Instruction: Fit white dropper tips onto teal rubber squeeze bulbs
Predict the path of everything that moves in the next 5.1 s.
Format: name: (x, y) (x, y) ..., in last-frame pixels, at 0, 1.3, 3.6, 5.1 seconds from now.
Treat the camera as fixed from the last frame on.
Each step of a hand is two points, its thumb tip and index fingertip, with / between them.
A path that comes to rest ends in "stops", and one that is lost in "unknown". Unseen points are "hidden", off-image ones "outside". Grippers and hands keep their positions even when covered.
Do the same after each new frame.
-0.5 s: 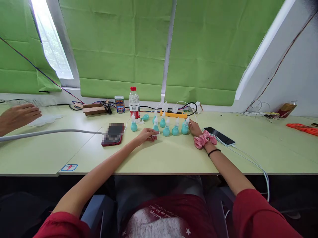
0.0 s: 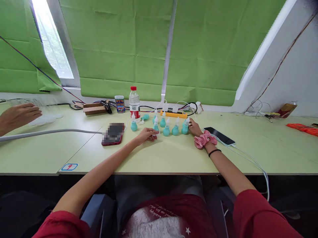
teal rubber squeeze bulb: hidden (171, 124) (165, 136) (167, 139)
left hand: (159, 133)/(158, 135) (156, 129)/(157, 129) (158, 130)/(156, 128) (161, 136)/(161, 135)
right hand: (188, 125)/(187, 119) (169, 128)/(169, 120) (161, 137)/(162, 137) (161, 140)/(163, 141)

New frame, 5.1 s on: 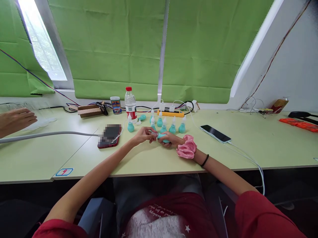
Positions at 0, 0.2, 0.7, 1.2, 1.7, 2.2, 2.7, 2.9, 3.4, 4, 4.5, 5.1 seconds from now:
teal rubber squeeze bulb: (163, 139) (165, 139) (168, 129) (165, 133) (164, 134) (164, 134) (162, 137) (163, 138) (163, 138) (163, 138) (167, 142) (162, 142)
clear plastic dropper collar: (157, 137) (157, 136) (164, 124) (161, 129) (160, 132) (160, 132) (157, 136) (157, 137) (157, 137) (157, 137) (158, 138) (157, 135)
white dropper tip: (139, 122) (139, 122) hidden hidden hidden hidden (152, 136) (153, 135) (153, 135) (153, 135) (154, 135) (155, 131)
left hand: (157, 136)/(157, 135) (158, 137)/(158, 135) (149, 125)/(145, 119) (143, 125)/(146, 119) (143, 125)/(146, 116) (144, 127)/(146, 127) (155, 139)/(156, 136) (155, 137)/(154, 135) (152, 138)/(154, 133) (152, 138)/(154, 135) (153, 137)/(155, 138) (154, 131)/(158, 133)
right hand: (158, 140)/(160, 141) (159, 140)/(160, 142) (162, 128)/(164, 130) (161, 133)/(165, 135) (159, 136)/(165, 139) (159, 136)/(165, 139) (159, 140)/(160, 141) (160, 141)/(161, 141) (161, 140)/(160, 139) (158, 140)/(155, 137) (158, 136)/(159, 141) (159, 133)/(158, 136)

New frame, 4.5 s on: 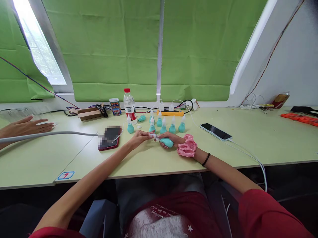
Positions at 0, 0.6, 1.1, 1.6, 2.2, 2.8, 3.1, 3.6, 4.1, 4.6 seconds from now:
teal squeeze bulb with clear neck: (131, 128) (131, 128) (131, 128) (131, 128) (131, 128) (131, 127) (132, 126) (137, 128) (146, 131) (143, 130)
teal rubber squeeze bulb: (167, 142) (162, 142) (140, 131) (140, 129) (145, 130) (145, 132) (145, 132) (145, 132) (145, 132) (149, 139)
clear plastic dropper collar: (158, 138) (157, 135) (141, 125) (140, 123) (144, 124) (144, 124) (144, 124) (144, 124) (144, 124) (156, 138)
white dropper tip: (154, 136) (154, 131) (142, 121) (140, 119) (143, 120) (143, 120) (143, 120) (143, 120) (143, 120) (160, 138)
white dropper tip: (129, 118) (129, 118) (129, 118) (129, 118) (129, 118) (129, 119) (134, 120) (142, 124) (151, 126) (145, 122)
left hand: (153, 138)/(155, 139) (153, 132)/(157, 133) (144, 124)/(143, 119) (144, 129)/(142, 124) (145, 129)/(142, 119) (134, 122)/(126, 111) (134, 125)/(130, 116) (138, 129)/(138, 125) (148, 132)/(148, 127) (146, 130)/(145, 128)
right hand: (157, 137)/(159, 141) (158, 134)/(157, 136) (161, 130)/(160, 121) (162, 133)/(158, 126) (162, 133)/(158, 126) (162, 133)/(158, 128) (163, 133)/(160, 127) (163, 133)/(159, 127) (166, 135)/(162, 126) (157, 141)/(154, 135)

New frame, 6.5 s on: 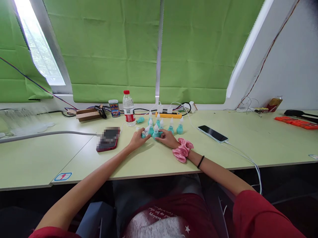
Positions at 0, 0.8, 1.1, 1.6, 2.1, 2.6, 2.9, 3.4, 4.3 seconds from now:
teal squeeze bulb with clear neck: (144, 134) (137, 134) (137, 134) (149, 142) (149, 141) (147, 142) (149, 144) stops
teal rubber squeeze bulb: (156, 135) (142, 130) stops
clear plastic dropper collar: (156, 130) (142, 124) stops
white dropper tip: (156, 126) (141, 120) stops
white dropper tip: (148, 128) (137, 123) (138, 123) (154, 139) (158, 133) (157, 140) (153, 135) stops
left hand: (150, 134)/(147, 135) (143, 129)/(141, 133) (142, 129)/(141, 132) (154, 142)/(151, 143) (157, 142)/(154, 138) (153, 135)/(152, 137) (152, 133)/(156, 137) stops
right hand: (156, 138)/(157, 133) (156, 139)/(156, 139) (156, 139)/(156, 140) (155, 137)/(157, 142) (161, 127)/(161, 139) (156, 136)/(159, 137) (155, 137)/(152, 134) stops

